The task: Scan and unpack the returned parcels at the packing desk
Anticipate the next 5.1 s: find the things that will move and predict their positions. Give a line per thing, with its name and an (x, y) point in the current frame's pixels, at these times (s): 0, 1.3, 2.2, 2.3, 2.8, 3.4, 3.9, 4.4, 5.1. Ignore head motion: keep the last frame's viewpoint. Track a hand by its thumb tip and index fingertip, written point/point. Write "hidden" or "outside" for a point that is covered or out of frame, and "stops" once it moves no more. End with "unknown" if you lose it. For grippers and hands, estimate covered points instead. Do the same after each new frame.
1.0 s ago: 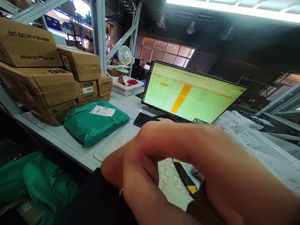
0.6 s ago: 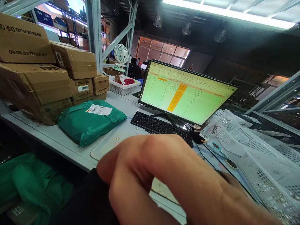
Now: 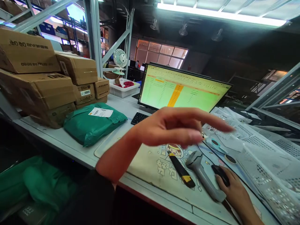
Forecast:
green plastic mailer bag: (94, 122) (135, 179) (137, 187) (138, 185) (138, 177) (142, 174) (139, 181) (125, 157) (121, 160)
grey barcode scanner: (202, 173) (200, 179) (167, 160) (167, 156) (198, 160) (199, 166) stops
black and yellow utility knife: (181, 170) (181, 170) (181, 170) (181, 170) (181, 170) (181, 170) (181, 170) (181, 154) (180, 178)
left hand: (202, 135)/(213, 127) (147, 199)/(150, 180) (145, 195)/(145, 175) (145, 195)/(144, 174) (117, 206)/(138, 183) (126, 186)/(135, 176) (123, 179)/(128, 165) (109, 134)/(109, 136) (93, 138)/(92, 155)
right hand: (217, 174)/(217, 166) (196, 169)/(199, 168) (169, 159)/(175, 159) (169, 158)/(174, 158) (195, 164)/(200, 162) (179, 140)/(177, 137) (174, 141)/(175, 137) (180, 159)/(175, 148) (180, 183)/(171, 170)

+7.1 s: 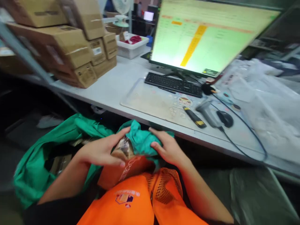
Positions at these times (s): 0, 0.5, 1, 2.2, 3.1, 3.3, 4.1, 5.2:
green plastic mailer bag: (142, 140) (205, 173) outside stops
black and yellow utility knife: (194, 117) (194, 117) (194, 117) (194, 117) (194, 117) (194, 117) (194, 117) (205, 146)
brown Sbeauty cardboard box: (123, 164) (135, 138) (142, 112) (163, 119) (164, 118) (165, 118) (164, 115) (161, 112)
pale peach product box: hidden hidden hidden hidden (174, 127) (171, 126) (162, 118) hidden
left hand: (122, 164)/(130, 127) (113, 115)/(116, 97) (122, 96)/(118, 96) (144, 121)/(135, 116) (169, 127)/(158, 134) (162, 120)/(151, 131) (144, 104)/(138, 115) (187, 117)/(180, 119)

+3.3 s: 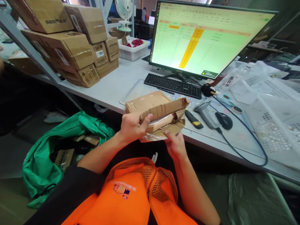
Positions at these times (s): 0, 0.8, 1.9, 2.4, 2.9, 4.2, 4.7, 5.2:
black and yellow utility knife: (193, 119) (193, 119) (197, 144) (192, 147) (196, 143) (170, 124) (187, 115) (188, 115)
brown Sbeauty cardboard box: (157, 114) (156, 111) (156, 110) (157, 110) (156, 111) (124, 102) (124, 104) (128, 101)
pale peach product box: (162, 122) (154, 115) hidden hidden hidden (119, 111) (121, 112) (125, 110)
left hand: (152, 115)/(142, 125) (136, 100)/(131, 110) (180, 116)/(174, 117) (180, 115)/(174, 116) (177, 116)/(173, 118) (97, 85)/(100, 89) (100, 86)/(104, 91) unknown
right hand: (164, 129)/(167, 124) (159, 127)/(161, 121) (210, 148)/(206, 138) (192, 154)/(188, 141) (200, 151)/(194, 138) (174, 125)/(168, 121) (181, 120)/(176, 113) (192, 121)/(189, 110)

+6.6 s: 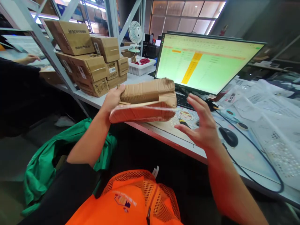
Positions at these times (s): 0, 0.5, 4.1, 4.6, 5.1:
brown Sbeauty cardboard box: (144, 101) (150, 106) hidden hidden hidden
left hand: (126, 82)/(126, 92) (149, 86)/(150, 76) unknown
right hand: (175, 121)/(185, 96) (163, 105)/(169, 87) unknown

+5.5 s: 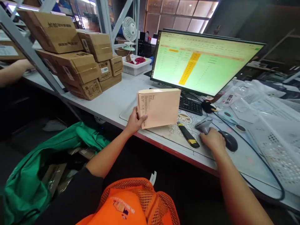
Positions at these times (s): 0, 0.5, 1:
grey barcode scanner: (201, 137) (186, 145) (208, 129)
pale peach product box: (159, 108) (172, 106) (149, 108)
left hand: (148, 115)/(142, 110) (160, 117)/(153, 112) (142, 116)/(137, 111)

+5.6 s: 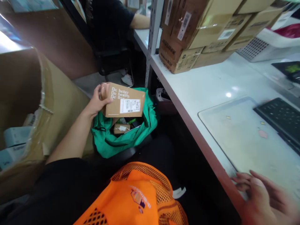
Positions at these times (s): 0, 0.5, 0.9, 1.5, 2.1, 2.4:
brown 'Be better' cardboard box: (125, 101) (291, 123) (295, 151) (299, 150) (295, 147) (293, 148)
left hand: (115, 100)/(103, 85) (236, 139)/(231, 80) (240, 157)/(243, 103) (241, 159)/(245, 102) (240, 158)/(241, 105) (241, 158)/(244, 106)

